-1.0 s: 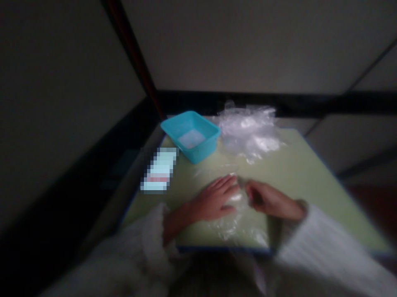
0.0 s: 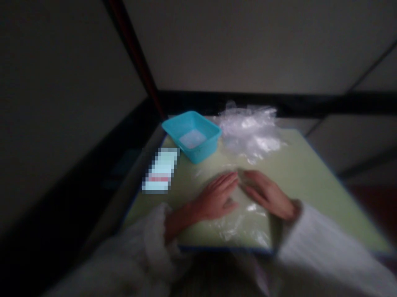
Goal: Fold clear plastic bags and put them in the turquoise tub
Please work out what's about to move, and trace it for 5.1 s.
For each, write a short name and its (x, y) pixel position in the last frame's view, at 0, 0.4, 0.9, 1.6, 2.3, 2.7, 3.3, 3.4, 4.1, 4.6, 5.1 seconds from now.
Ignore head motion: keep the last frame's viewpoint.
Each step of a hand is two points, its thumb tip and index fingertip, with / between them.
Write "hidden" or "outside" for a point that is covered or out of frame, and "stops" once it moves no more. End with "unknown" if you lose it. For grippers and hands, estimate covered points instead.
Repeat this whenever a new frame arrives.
left hand: (237, 206)/(240, 182) (237, 206)/(234, 178) (222, 195)/(223, 174) (218, 180)/(215, 165) (217, 178)/(219, 169) (240, 209)/(240, 186) (219, 203)/(221, 181) (218, 205)/(221, 182) (237, 190)/(233, 170) (212, 185)/(213, 167) (214, 183)/(213, 164)
right hand: (249, 190)/(243, 177) (240, 206)/(239, 177) (240, 206)/(239, 177) (246, 192)/(241, 167) (242, 207)/(243, 175) (237, 229)/(240, 189) (245, 240)/(243, 194) (254, 246)/(246, 196) (234, 190)/(231, 166) (238, 188)/(234, 164) (243, 180)/(238, 161)

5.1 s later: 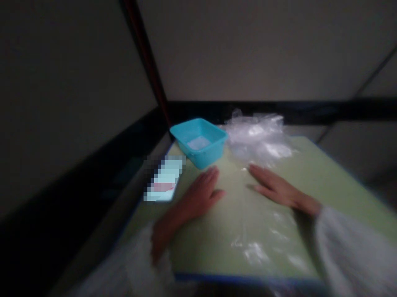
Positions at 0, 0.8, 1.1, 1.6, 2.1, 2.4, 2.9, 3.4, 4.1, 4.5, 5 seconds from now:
left hand: (222, 194)/(220, 173) (231, 210)/(232, 183) (233, 210)/(234, 183) (232, 210)/(234, 185) (229, 210)/(230, 183) unknown
right hand: (255, 190)/(247, 169) (253, 205)/(246, 174) (250, 207)/(244, 174) unknown

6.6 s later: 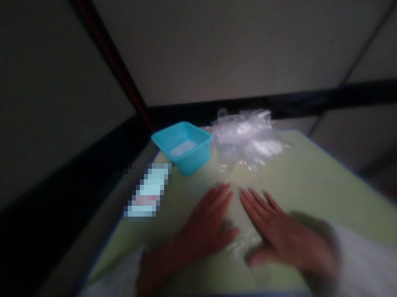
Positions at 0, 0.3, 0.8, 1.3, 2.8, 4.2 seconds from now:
clear plastic bag: (232, 227) (236, 225) (235, 224) (234, 224) (237, 222) (240, 221)
left hand: (237, 231)/(233, 193) (243, 243)/(241, 201) (221, 241)/(222, 194) (206, 246)/(209, 189) (212, 209)/(213, 186) (217, 216)/(218, 187)
right hand: (251, 269)/(241, 197) (252, 271)/(242, 198) (253, 269)/(241, 198) (269, 287)/(239, 203) (249, 215)/(247, 177) (244, 202)/(237, 174)

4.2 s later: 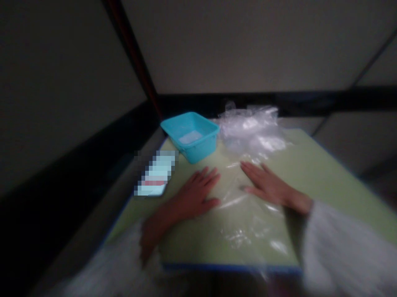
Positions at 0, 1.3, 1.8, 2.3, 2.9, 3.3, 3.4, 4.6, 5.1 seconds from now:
left hand: (218, 203)/(220, 177) (229, 208)/(231, 181) unknown
right hand: (244, 192)/(240, 166) (241, 217)/(236, 176) (246, 215)/(240, 174) (246, 224)/(238, 179) (246, 254)/(239, 190) (250, 260)/(238, 192) (252, 261)/(238, 193) (255, 227)/(241, 182) (241, 191)/(236, 168)

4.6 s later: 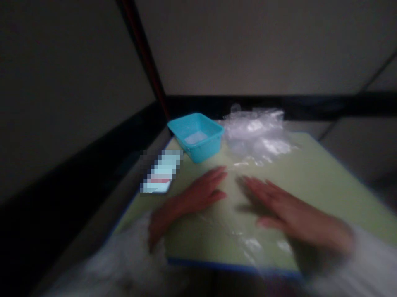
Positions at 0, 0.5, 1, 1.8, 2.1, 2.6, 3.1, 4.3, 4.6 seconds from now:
left hand: (223, 197)/(227, 175) (230, 203)/(232, 179) (220, 198)/(224, 176) (233, 204)/(235, 181) (227, 201)/(230, 181) (218, 209)/(218, 177) (222, 200)/(225, 176) (225, 207)/(229, 181) (222, 208)/(227, 181)
right hand: (257, 228)/(244, 183) (244, 192)/(239, 169) (248, 189)/(243, 166) (245, 206)/(240, 174) (253, 202)/(247, 171) (255, 204)/(248, 171) (269, 204)/(256, 174) (288, 209)/(271, 178) (288, 209)/(270, 179)

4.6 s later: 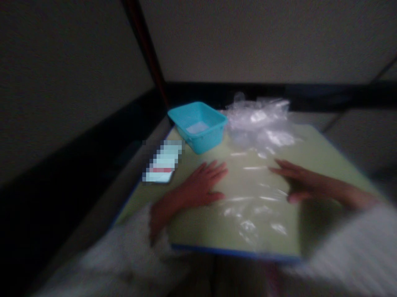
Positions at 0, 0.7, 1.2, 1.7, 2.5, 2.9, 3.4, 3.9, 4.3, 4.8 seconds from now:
left hand: (224, 198)/(229, 172) (226, 193)/(229, 168) (234, 200)/(236, 173) (238, 199)/(238, 173) (232, 198)/(233, 172) (234, 197)/(234, 169) (239, 206)/(241, 179) (238, 206)/(239, 181) (235, 202)/(237, 176) (232, 202)/(235, 175)
right hand: (288, 200)/(271, 171) (282, 186)/(270, 164) (276, 186)/(267, 178) (277, 188)/(268, 168) (288, 193)/(275, 165) (279, 200)/(267, 161) (282, 221)/(261, 172) (266, 250)/(240, 187) (273, 257)/(240, 189) (270, 254)/(239, 195)

